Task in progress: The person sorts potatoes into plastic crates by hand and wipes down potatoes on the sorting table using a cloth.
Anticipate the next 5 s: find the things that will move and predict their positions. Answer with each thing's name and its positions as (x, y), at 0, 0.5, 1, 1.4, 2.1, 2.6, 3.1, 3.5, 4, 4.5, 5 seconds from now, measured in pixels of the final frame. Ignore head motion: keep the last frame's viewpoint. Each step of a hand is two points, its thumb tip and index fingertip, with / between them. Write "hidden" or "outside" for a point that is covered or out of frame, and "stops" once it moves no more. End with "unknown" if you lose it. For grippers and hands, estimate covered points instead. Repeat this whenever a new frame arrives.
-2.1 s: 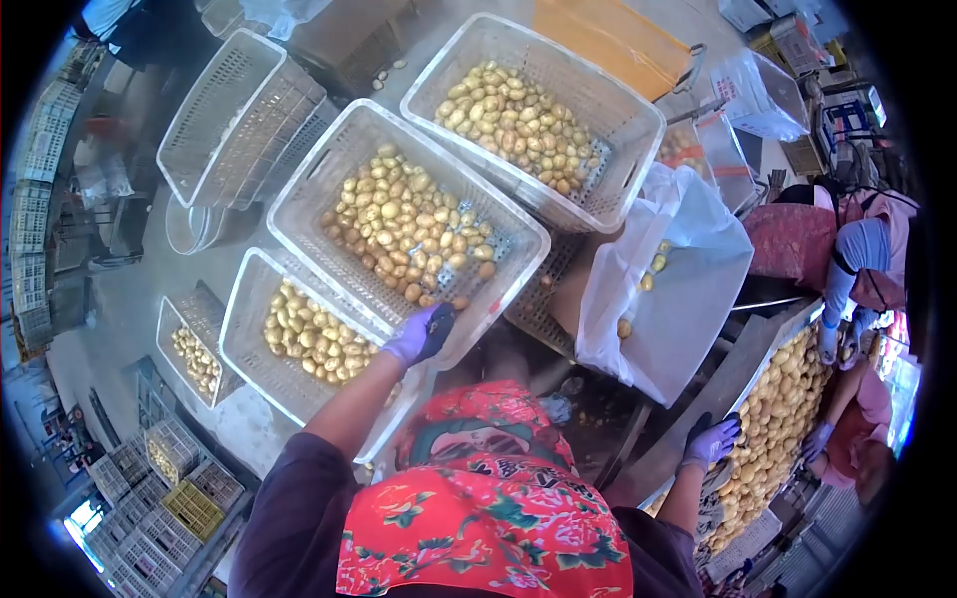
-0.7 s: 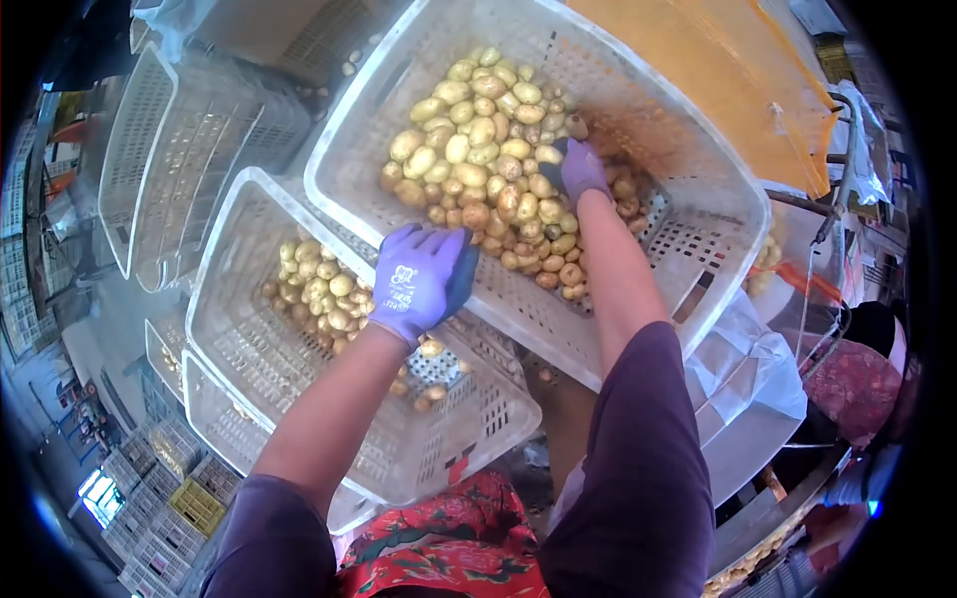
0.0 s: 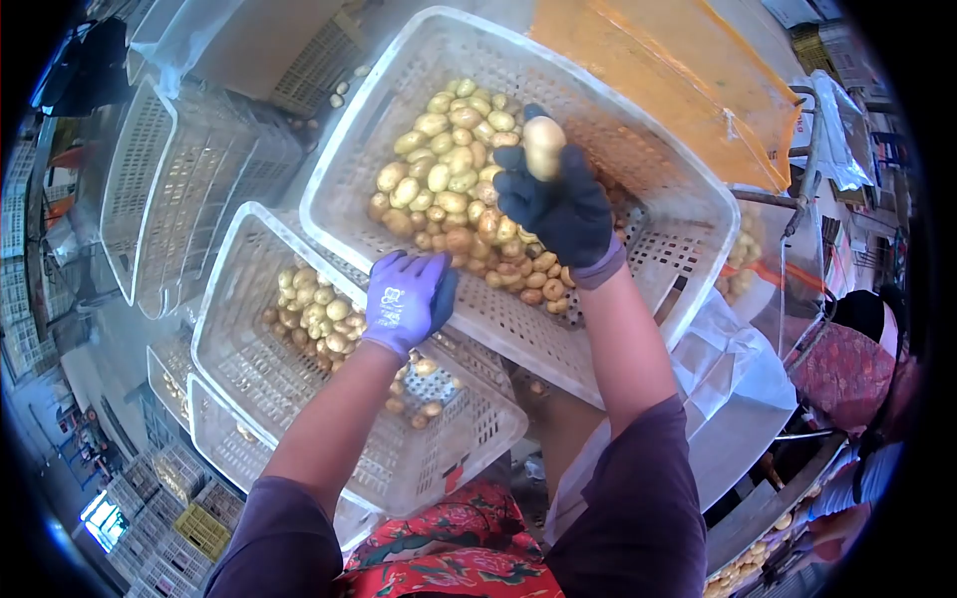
white plastic crate of potatoes: (516, 202) (502, 208) (495, 209) (490, 211) (496, 212) (498, 211) (514, 216) (521, 218) stops
pale oval potato: (544, 147) (717, 43) hidden hidden hidden hidden hidden hidden hidden hidden hidden
right hand: (550, 152)/(527, 123) (708, 44)/(762, 44) (454, 180)/(454, 161) (571, 230)/(575, 224) (428, 210)/(420, 186) (500, 258)/(503, 234) (520, 198)/(514, 194) (527, 245)/(534, 235) (539, 256)/(530, 254) (518, 282)/(519, 267) (496, 248)/(501, 250)

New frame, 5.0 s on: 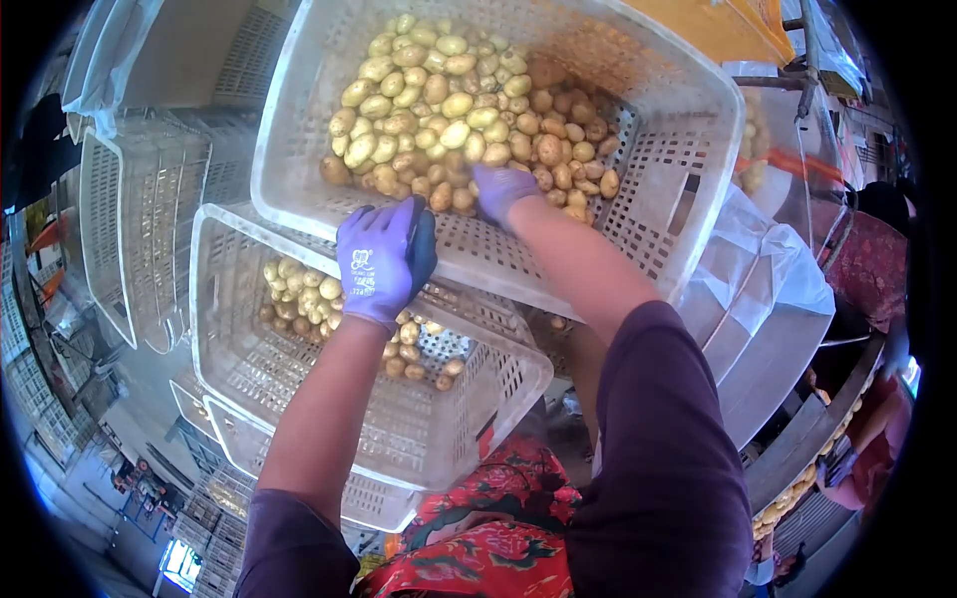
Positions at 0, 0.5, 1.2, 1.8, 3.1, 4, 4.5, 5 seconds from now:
white plastic crate of potatoes: (493, 135) (496, 131) (502, 135) (503, 130) (521, 269) (522, 156) (496, 135) (442, 99)
round yellow potato: hidden (501, 170) (494, 156) (521, 128) (390, 406) hidden hidden hidden
round brownish potato: hidden (524, 203) (529, 192) (533, 182) hidden hidden hidden hidden
left hand: (422, 219)/(422, 201) (423, 220)/(421, 201) (423, 219)/(421, 202) (422, 218)/(420, 201) (328, 394)/(384, 357) (362, 244)/(351, 216) (377, 284)/(376, 214) (371, 264)/(368, 211)
right hand: (477, 179)/(484, 182) (508, 198)/(481, 159) (504, 172)/(491, 124) (518, 160)/(505, 133) (534, 383)/(498, 318) (528, 297)/(533, 274) (517, 273)/(520, 259) (350, 89)/(358, 69)

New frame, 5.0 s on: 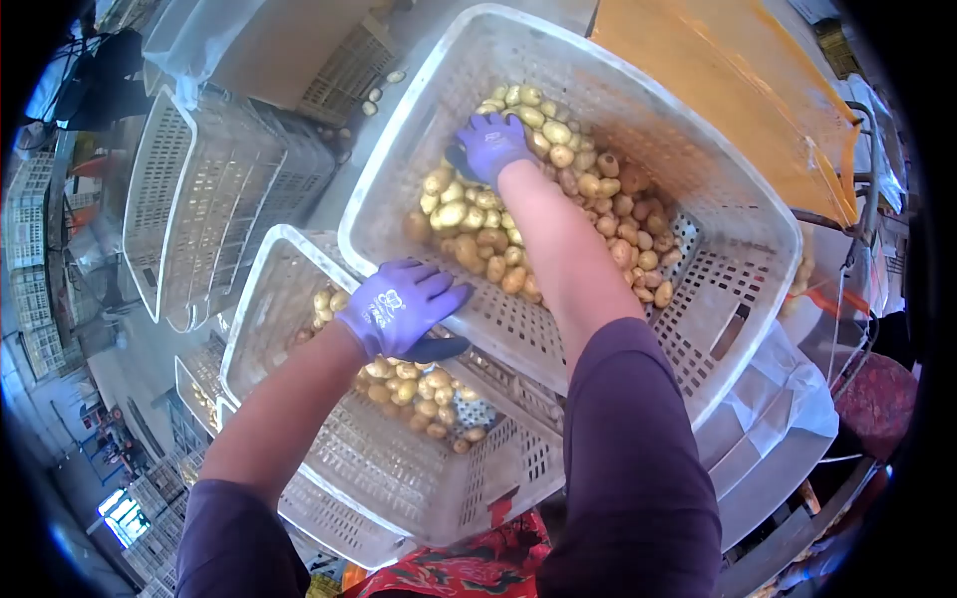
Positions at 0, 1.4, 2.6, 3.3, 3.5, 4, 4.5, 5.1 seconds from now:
white plastic crate of potatoes: (565, 209) (556, 214) (567, 226) (594, 211) stops
long yellow potato: hidden (447, 261) (499, 243) (650, 522) hidden hidden hidden hidden
left hand: (451, 341)/(461, 290) (456, 333)/(454, 289) (456, 336)/(453, 288) (470, 428)/(467, 391) (448, 529)/(450, 510) outside/(425, 579) outside outside
right hand: (456, 153)/(466, 133) (473, 223)/(475, 214) (503, 258)/(485, 217) (650, 555)/(673, 458) (651, 433)/(653, 413) outside outside outside

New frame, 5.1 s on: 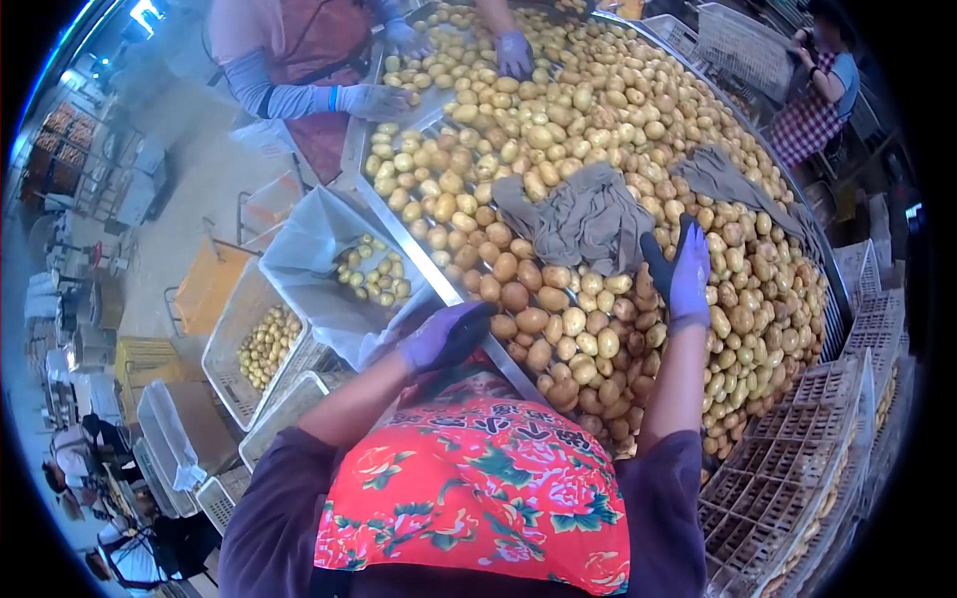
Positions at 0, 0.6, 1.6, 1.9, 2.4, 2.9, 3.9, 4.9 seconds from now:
grey wiping cloth: (580, 218) (637, 156) (540, 100) (508, 207) (495, 202) (510, 178) (642, 164) (558, 248)
left hand: (484, 331)/(493, 315) (545, 206)/(531, 158) (501, 107)/(510, 89) (467, 201)/(478, 192) (441, 207)/(455, 188) (474, 180)/(487, 161) (618, 168)/(636, 157) (525, 247)/(548, 236)
right hand: (643, 242)/(679, 221) (706, 178)/(695, 150) (555, 110)/(568, 99) (541, 230)/(537, 207) (556, 223)/(544, 207) (524, 215)/(522, 188) (633, 219)/(641, 188) (560, 311)/(559, 284)

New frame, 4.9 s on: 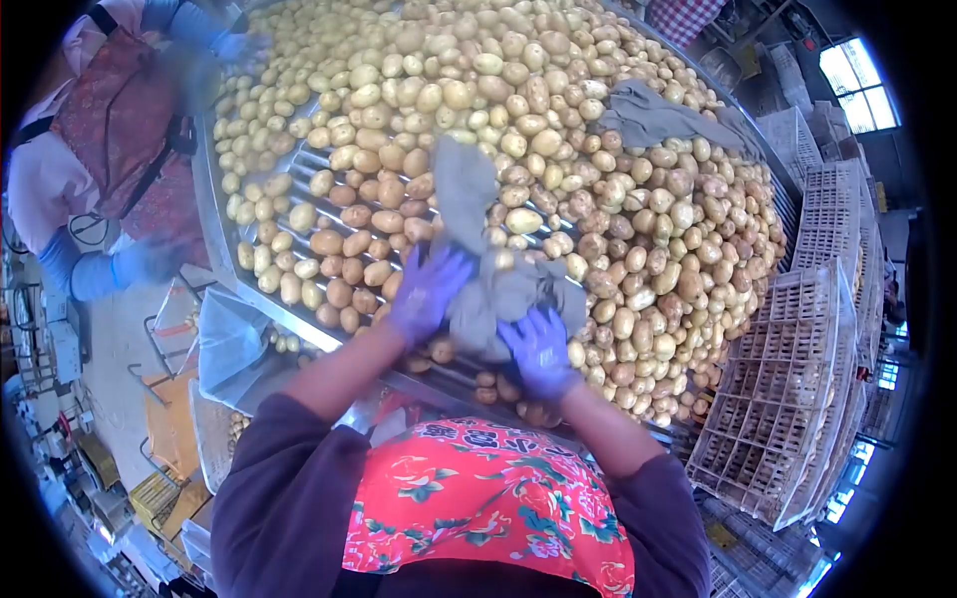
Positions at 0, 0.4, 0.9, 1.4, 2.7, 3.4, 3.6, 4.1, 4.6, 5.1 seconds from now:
grey wiping cloth: (486, 277) (545, 70) (449, 39) (408, 130) (397, 204) (263, 267) (315, 267) (357, 278) (442, 133) (430, 154)
left hand: (448, 291)/(470, 267) (407, 39)/(416, 12) (410, 50)/(411, 22) (337, 125)/(336, 96) (369, 209)/(376, 175) (215, 266)/(218, 243) (280, 245)/(264, 216) (331, 229)/(325, 201) (416, 131)/(432, 98) (388, 183)/(399, 149)
right hand: (515, 350)/(503, 321) (647, 112)/(646, 87) (487, 69)/(482, 49) (451, 162)/(436, 138) (428, 212)/(415, 186) (364, 291)/(343, 272) (352, 315)/(331, 297) (425, 286)/(410, 274) (473, 178)/(489, 138) (469, 182)/(471, 150)

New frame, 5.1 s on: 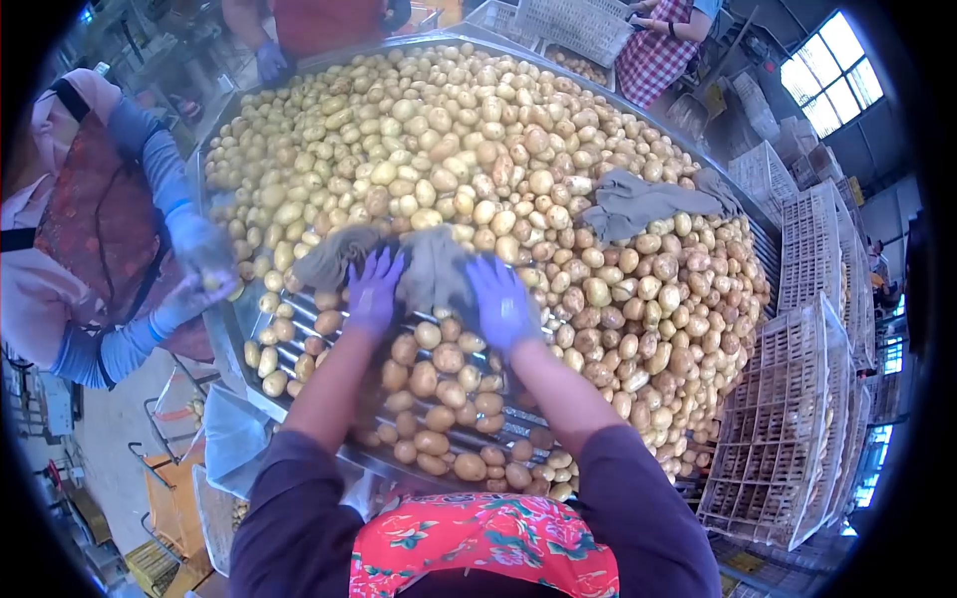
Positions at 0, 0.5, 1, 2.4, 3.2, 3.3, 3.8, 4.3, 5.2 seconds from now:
grey wiping cloth: (431, 269) (446, 371) (461, 404) (592, 428) (592, 328) (580, 346) (537, 364) (677, 332) (497, 286)
left hand: (390, 295)/(399, 260) (405, 392)/(415, 365) (416, 423)/(428, 393) (519, 369)/(527, 336) (546, 298)/(558, 266) (522, 339)/(526, 306) (496, 373)/(499, 344) (499, 325)/(480, 298) (451, 293)/(478, 272)
right hand: (471, 298)/(471, 267) (481, 419)/(475, 387) (506, 458)/(504, 421) (634, 436)/(650, 407) (631, 359)/(631, 335) (615, 391)/(610, 369) (573, 400)/(570, 379) (781, 384)/(807, 346) (537, 262)/(541, 246)

